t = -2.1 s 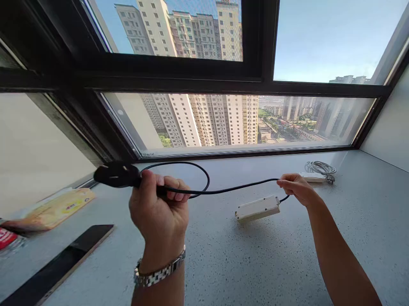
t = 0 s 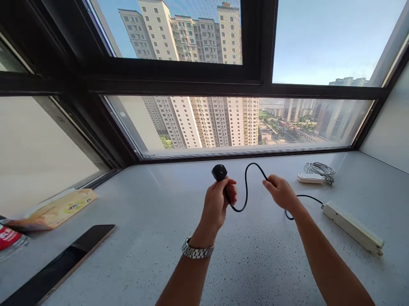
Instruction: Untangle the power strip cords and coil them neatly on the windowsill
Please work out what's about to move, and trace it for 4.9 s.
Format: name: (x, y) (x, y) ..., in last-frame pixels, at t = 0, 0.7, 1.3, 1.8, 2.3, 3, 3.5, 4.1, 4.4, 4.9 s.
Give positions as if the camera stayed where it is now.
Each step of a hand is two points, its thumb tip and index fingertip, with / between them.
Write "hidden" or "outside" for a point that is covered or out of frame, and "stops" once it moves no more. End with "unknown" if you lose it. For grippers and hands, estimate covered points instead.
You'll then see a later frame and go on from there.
cream power strip with black cord: (352, 228) (344, 235) (338, 243) (299, 235) (275, 242) (271, 241) (265, 239) (260, 237) (261, 233) (267, 236)
left hand: (231, 177)/(234, 183) (161, 170)/(159, 185) (241, 189)/(230, 200) (246, 179)/(244, 191) (226, 171)/(226, 183) (228, 175)/(223, 190) (248, 196)/(243, 200) (232, 183)/(223, 192) (232, 190)/(225, 199) (265, 217)/(264, 214)
right hand: (264, 180)/(268, 189) (247, 234)/(251, 237) (272, 172)/(277, 182) (246, 200)/(233, 182) (232, 203)/(233, 198) (271, 168)/(257, 176) (252, 186)/(248, 187) (263, 263)/(260, 224) (274, 243)/(268, 224) (283, 232)/(266, 217)

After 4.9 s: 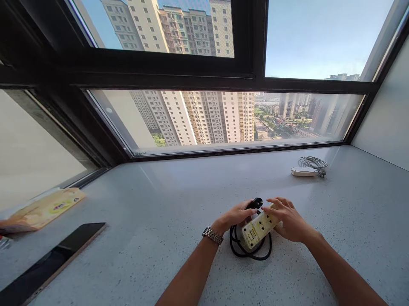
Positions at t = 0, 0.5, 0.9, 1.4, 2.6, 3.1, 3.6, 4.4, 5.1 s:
cream power strip with black cord: (261, 228) (273, 221) (278, 219) (317, 208) (348, 196) stops
white power strip with grey cord: (304, 172) (304, 172) (304, 172) (304, 172) (297, 173) (280, 176) (281, 177) (279, 180) (274, 186)
left hand: (259, 211)/(259, 208) (251, 202)/(254, 197) (218, 211)/(221, 215) (223, 215)/(225, 220) (233, 221)/(233, 230) stops
right hand: (277, 225)/(261, 210) (248, 251)/(243, 223) (246, 242)/(244, 240) (295, 220)/(287, 217) (294, 180)/(297, 172) (288, 178)/(290, 177) (298, 171)/(301, 175) (183, 188)/(200, 165) (208, 229)/(193, 211)

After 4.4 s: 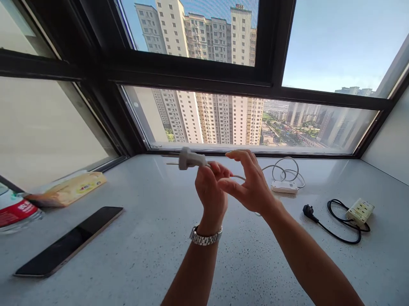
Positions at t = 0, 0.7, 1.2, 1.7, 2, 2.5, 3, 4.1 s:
white power strip with grey cord: (287, 185) (286, 190) (289, 192) (283, 187) (291, 189) (295, 190) (302, 185) (287, 173)
right hand: (208, 182)/(220, 163) (225, 223)/(208, 205) (234, 212)/(247, 213) (277, 162)/(273, 175) (224, 221)/(237, 217) (250, 208)/(263, 206) (274, 169)/(276, 180) (272, 178)/(281, 186)

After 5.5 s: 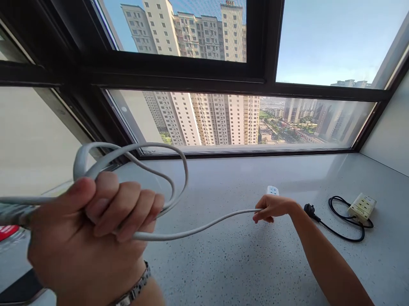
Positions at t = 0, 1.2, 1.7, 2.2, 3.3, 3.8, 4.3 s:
white power strip with grey cord: (273, 192) (264, 228) (250, 244) (244, 234) (261, 216) (270, 200) (320, 170)
right hand: (251, 220)/(259, 222) (241, 193)/(256, 170) (255, 188)/(257, 201) (226, 244)/(237, 214) (223, 231)/(230, 206) (245, 214)/(243, 208) (309, 180)/(314, 175)

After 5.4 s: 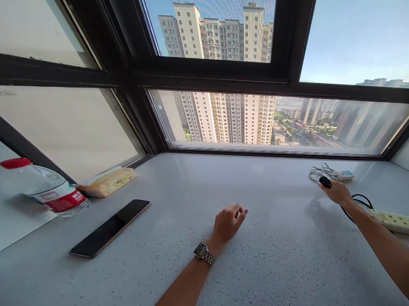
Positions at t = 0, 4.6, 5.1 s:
cream power strip with black cord: (390, 221) (377, 219) (394, 224)
white power strip with grey cord: (342, 176) (359, 202) (352, 204)
right hand: (321, 184)/(322, 185) (296, 234)/(287, 199) (322, 209)/(326, 215)

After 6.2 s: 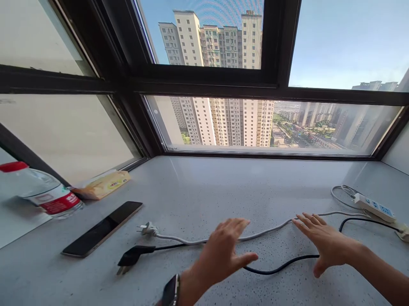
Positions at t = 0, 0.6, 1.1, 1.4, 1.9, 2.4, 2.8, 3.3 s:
cream power strip with black cord: (404, 233) (408, 234) (385, 241) (374, 239) (365, 237) (342, 231) (326, 227) (320, 227)
white power strip with grey cord: (374, 207) (371, 209) (327, 215) (320, 203) (315, 203) (303, 204) (291, 201) (286, 201)
left hand: (257, 256)/(249, 224) (285, 213)/(284, 209) (251, 172)/(246, 180) (250, 170)/(243, 182) (249, 171)/(250, 188) (234, 175)/(238, 193) (224, 170)/(223, 185) (221, 164)/(217, 174)
right hand: (314, 277)/(292, 221) (289, 203)/(291, 208) (300, 191)/(310, 197) (296, 186)/(302, 195) (288, 206)/(267, 202) (269, 232)/(247, 288) (307, 277)/(292, 281) (340, 302)/(353, 305)

